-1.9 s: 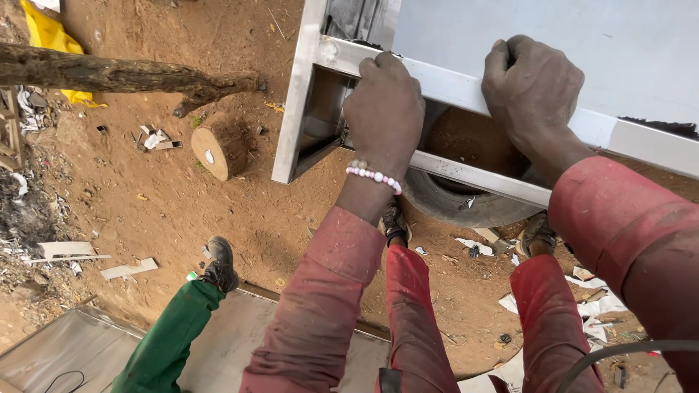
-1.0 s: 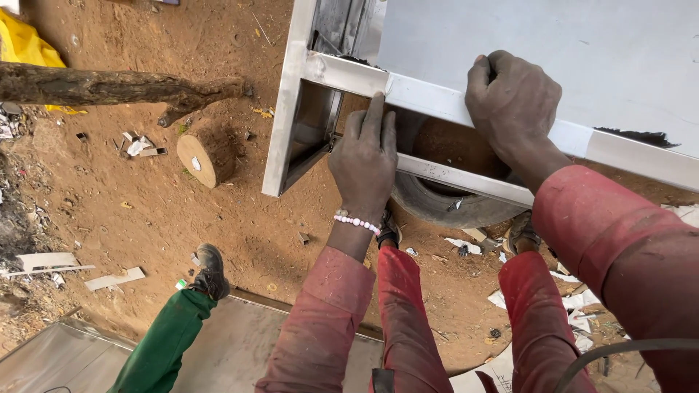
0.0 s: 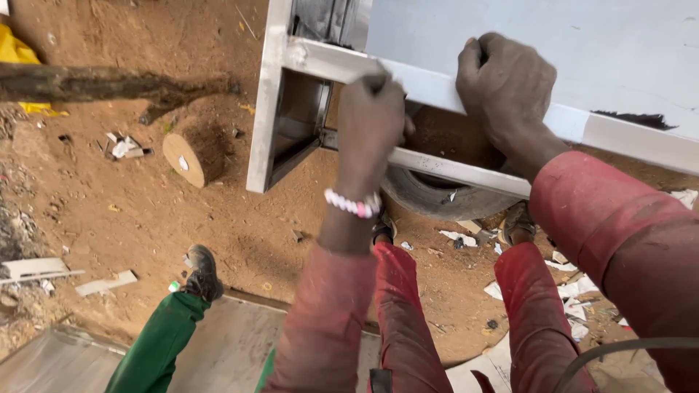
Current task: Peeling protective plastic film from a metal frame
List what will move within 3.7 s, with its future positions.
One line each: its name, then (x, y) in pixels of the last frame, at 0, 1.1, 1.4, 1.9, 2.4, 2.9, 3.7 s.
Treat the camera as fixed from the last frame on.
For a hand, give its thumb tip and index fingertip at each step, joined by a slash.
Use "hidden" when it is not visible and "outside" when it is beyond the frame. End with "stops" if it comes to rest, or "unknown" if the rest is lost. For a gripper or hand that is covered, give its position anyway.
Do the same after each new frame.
blue and black plastic film strip: (421, 84) (411, 74) (414, 74) (423, 67) (424, 77) (425, 90) (482, 100)
left hand: (396, 85)/(407, 90) (394, 62)/(400, 56) (401, 48)/(402, 49) (310, 61)/(302, 58) (250, 73)/(268, 104) (255, 70)/(271, 106) (259, 71)/(263, 95)
right hand: (477, 39)/(483, 66) (475, 38)/(478, 66) (476, 38)/(478, 66) (475, 32)/(493, 70) (393, 36)/(418, 51) (423, 60)/(429, 68) (504, 90)/(510, 104)

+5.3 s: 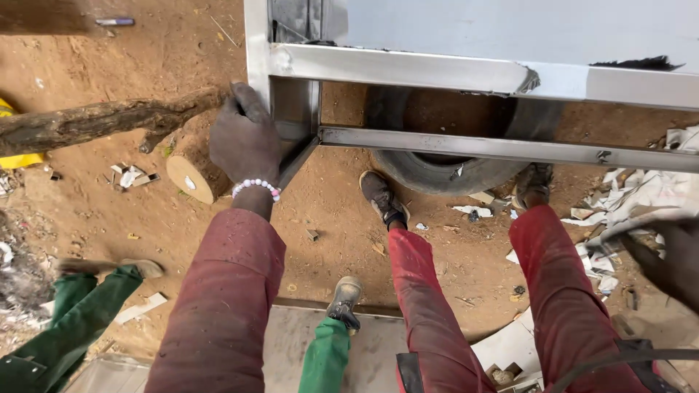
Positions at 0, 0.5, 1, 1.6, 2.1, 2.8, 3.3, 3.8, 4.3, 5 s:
blue and black plastic film strip: (617, 231) (603, 99) (603, 99) (603, 99) (603, 99) (603, 99) hidden hidden hidden hidden
blue and black plastic film piece: (552, 81) (552, 81) (552, 81) (536, 76) (538, 84) (551, 69) (563, 66) (572, 27) (678, 84) (527, 196)
left hand: (240, 86)/(252, 106) (238, 77)/(250, 100) (233, 71)/(247, 95) (233, 73)/(248, 98) (230, 76)/(253, 118) (227, 84)/(245, 111) (227, 79)/(247, 108) (229, 78)/(241, 104) (219, 80)/(242, 119) (218, 82)/(242, 124)
right hand: (611, 221)/(605, 211) (465, 172)/(465, 180) (480, 77)/(473, 89) (516, 120)/(518, 120) (540, 119)/(561, 117) (578, 44)/(609, 65) (547, 80)/(585, 53) (571, 33)/(565, 34) (662, 113)/(669, 93) (526, 221)/(524, 209)

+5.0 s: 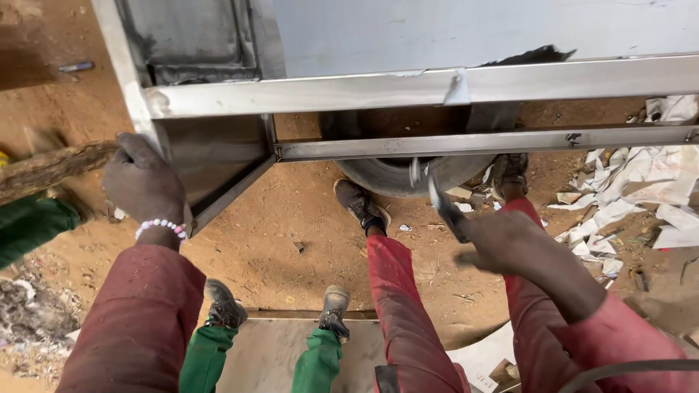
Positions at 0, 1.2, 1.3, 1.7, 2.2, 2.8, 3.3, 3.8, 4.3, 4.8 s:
small plastic film scrap: (458, 87) (458, 87) (458, 87) (453, 92) (458, 89) (460, 88) (460, 91) (489, 31) (458, 29) hidden
right hand: (450, 232)/(453, 218) (414, 39)/(418, 34) unknown

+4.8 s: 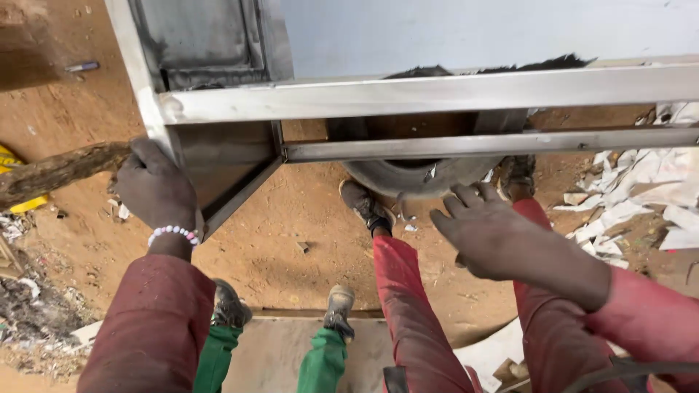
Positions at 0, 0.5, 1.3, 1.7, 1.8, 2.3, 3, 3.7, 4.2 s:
left hand: (127, 140)/(165, 175) (124, 140)/(163, 171) (129, 140)/(165, 174) (125, 139)/(163, 170) (125, 138)/(164, 168) (124, 145)/(165, 173) (127, 137)/(163, 168) (128, 133)/(172, 154) (132, 136)/(169, 154)
right hand: (440, 252)/(412, 211) (398, 71)/(406, 65) (432, 167)/(425, 155) (386, 68)/(389, 68) (387, 67)/(393, 69) (530, 74)/(545, 35) (395, 68)/(397, 59) (262, 60)/(274, 64) (275, 231)/(264, 220)

